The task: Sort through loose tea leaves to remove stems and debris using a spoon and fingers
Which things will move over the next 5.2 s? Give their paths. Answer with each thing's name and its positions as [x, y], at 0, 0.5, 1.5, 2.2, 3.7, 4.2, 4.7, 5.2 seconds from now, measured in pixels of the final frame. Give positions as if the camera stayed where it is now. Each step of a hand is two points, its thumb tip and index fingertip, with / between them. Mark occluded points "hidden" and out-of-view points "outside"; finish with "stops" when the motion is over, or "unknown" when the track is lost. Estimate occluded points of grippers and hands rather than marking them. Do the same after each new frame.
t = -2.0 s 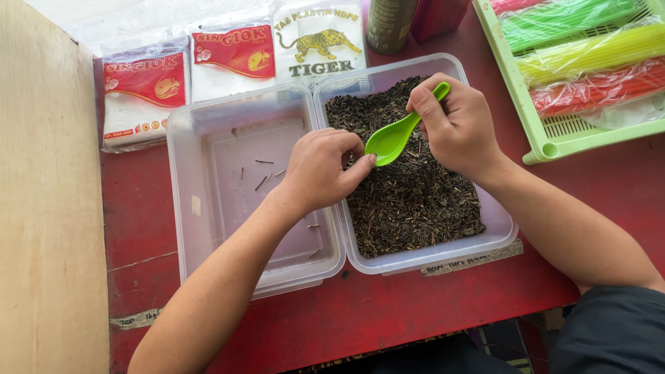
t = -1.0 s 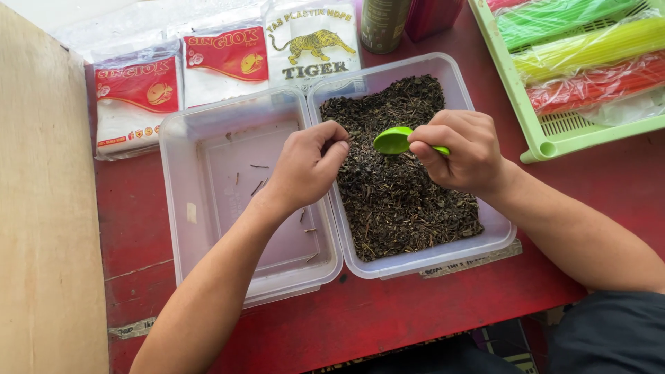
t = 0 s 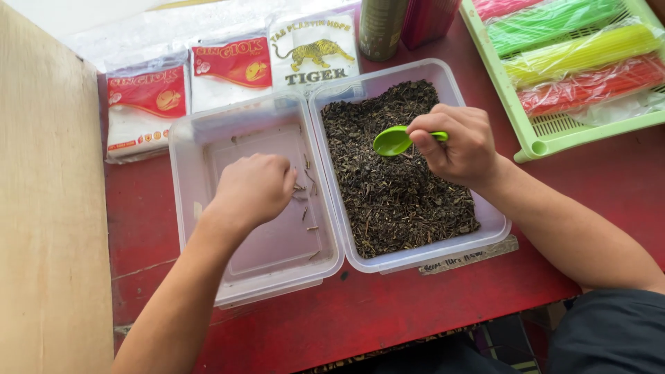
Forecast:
green plastic spoon: [401, 139] [403, 113] [399, 136] [391, 141] [406, 149] [391, 138] [393, 148] [398, 136]
left hand: [288, 172]/[277, 189] [339, 156]/[325, 154] [338, 151]/[325, 155] [339, 149]/[326, 154] [335, 153]/[335, 153] [336, 152]/[332, 149] [342, 144]/[332, 148] [342, 137]/[334, 151]
right hand: [415, 135]/[406, 129] [415, 109]/[413, 103] [412, 144]/[405, 142] [400, 131]/[399, 134] [422, 145]/[413, 144] [402, 142]/[397, 136] [401, 133]/[396, 137] [417, 105]/[409, 119]

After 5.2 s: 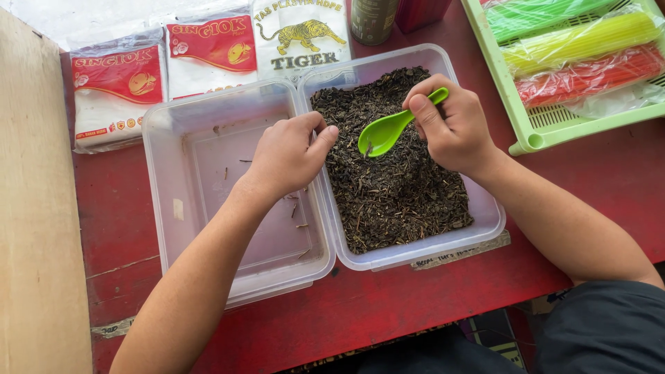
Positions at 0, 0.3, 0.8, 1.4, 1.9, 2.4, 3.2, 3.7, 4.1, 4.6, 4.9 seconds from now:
green plastic spoon: [393, 127] [389, 125] [390, 123] [389, 120] [393, 112] [388, 119] [394, 110] [402, 93] [406, 88] [399, 97] [402, 104]
thin brown tea stem: [368, 150] [361, 148] [360, 140] [355, 139] hidden hidden hidden hidden hidden hidden hidden
left hand: [333, 128]/[324, 142] [342, 128]/[331, 147] [360, 145]/[348, 154] [348, 147]/[347, 150] [340, 139]/[344, 144] [322, 133]/[315, 136] [281, 159]/[268, 175] [337, 162]/[332, 154] [322, 163]/[323, 145] [321, 160]/[308, 136] [323, 157]/[313, 140]
right hand: [415, 94]/[405, 109] [416, 93]/[407, 106] [414, 94]/[407, 105] [416, 98]/[408, 104] [408, 123]/[403, 116] [402, 134]/[396, 125] [411, 123]/[408, 114] [422, 95]/[415, 84] [419, 92]/[417, 87] [411, 94]/[410, 94] [413, 95]/[411, 98]

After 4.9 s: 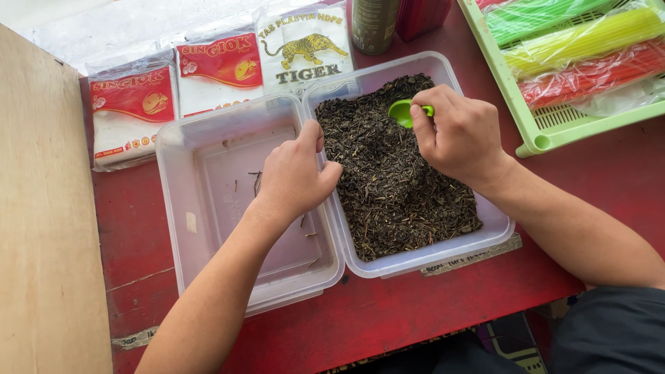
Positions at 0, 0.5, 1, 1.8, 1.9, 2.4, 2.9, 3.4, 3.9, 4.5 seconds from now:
green plastic spoon: [405, 112] [408, 114] [409, 125] [411, 129] [411, 129] [409, 130] [407, 128] [405, 132] [405, 129] [402, 138]
left hand: [329, 167]/[319, 150] [330, 167]/[321, 152] [329, 167]/[321, 155] [382, 159]/[378, 156] [381, 159]/[378, 157] [348, 161]/[347, 163] [338, 160]/[342, 160] [335, 164]/[339, 164] [289, 174]/[283, 178] [315, 166]/[300, 173]
right hand: [416, 102]/[414, 106] [423, 110]/[421, 109] [418, 114]/[421, 119] [422, 112]/[423, 120] [422, 112]/[423, 119] [421, 115]/[420, 121] [417, 115]/[419, 120] [416, 118]/[419, 125] [415, 116]/[419, 123] [416, 134]/[407, 123]

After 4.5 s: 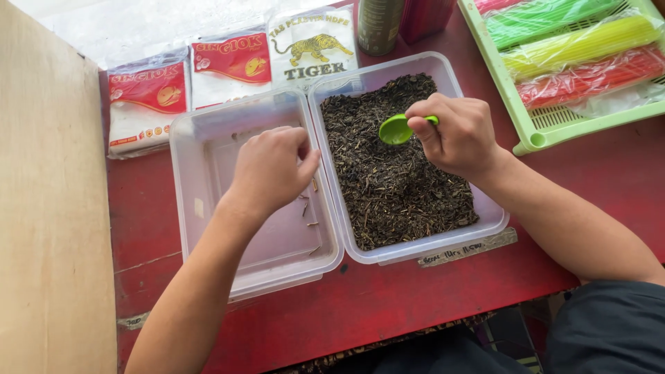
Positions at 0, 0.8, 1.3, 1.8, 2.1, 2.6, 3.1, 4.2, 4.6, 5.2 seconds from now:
green plastic spoon: [400, 128] [417, 120] [412, 116] [419, 103] [428, 114] [420, 127] [422, 130] [404, 122] [401, 126] [392, 129]
left hand: [318, 154]/[303, 161] [329, 142]/[325, 123] [330, 141]/[322, 114] [332, 142]/[330, 132] [329, 143]/[327, 135] [332, 142]/[328, 133] [332, 143]/[329, 133] [334, 137]/[327, 141] [360, 137]/[344, 147] [370, 149]/[349, 157]
right hand: [413, 123]/[406, 115] [419, 103]/[422, 104] [413, 101]/[416, 106] [408, 105]/[420, 116] [430, 81]/[438, 82] [430, 107]/[429, 116] [437, 97]/[434, 111] [416, 82]/[416, 97] [409, 94]/[412, 107] [404, 99]/[400, 111]

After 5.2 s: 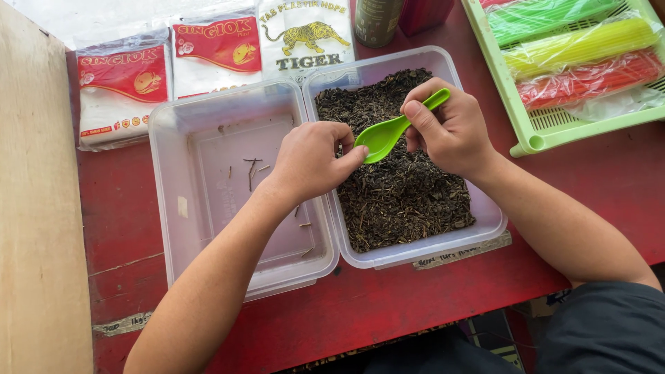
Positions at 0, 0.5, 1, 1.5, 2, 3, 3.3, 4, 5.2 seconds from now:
green plastic spoon: [393, 130] [398, 125] [403, 120] [396, 94] [399, 114] [420, 124] [417, 112] [418, 117] [404, 117]
left hand: [369, 150]/[346, 158] [332, 133]/[337, 140] [278, 167]/[270, 178] [335, 152]/[324, 157] [329, 159]/[324, 155] [329, 158]/[319, 158] stops
right hand: [407, 98]/[402, 111] [419, 98]/[413, 107] [422, 94]/[415, 100] [408, 95]/[401, 87] [403, 107]/[404, 110] [411, 107]/[417, 128] [415, 90]/[414, 108] [416, 128]/[437, 130] [409, 86]/[416, 94]

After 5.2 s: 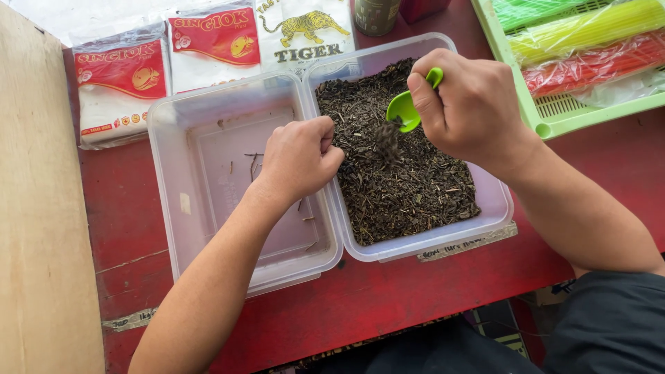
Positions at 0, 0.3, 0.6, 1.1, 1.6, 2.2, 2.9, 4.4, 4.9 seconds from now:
green plastic spoon: [407, 107] [417, 108] [414, 121] [390, 140] [369, 154] [369, 137] [404, 106] [454, 132] [442, 126]
right hand: [413, 75]/[420, 84] [420, 74]/[431, 85] [420, 87]/[420, 96] [385, 120]/[391, 122] [372, 138]/[370, 144] [379, 122]/[375, 123] [410, 87]/[417, 92] [453, 88]/[469, 97] [444, 83]/[454, 92]

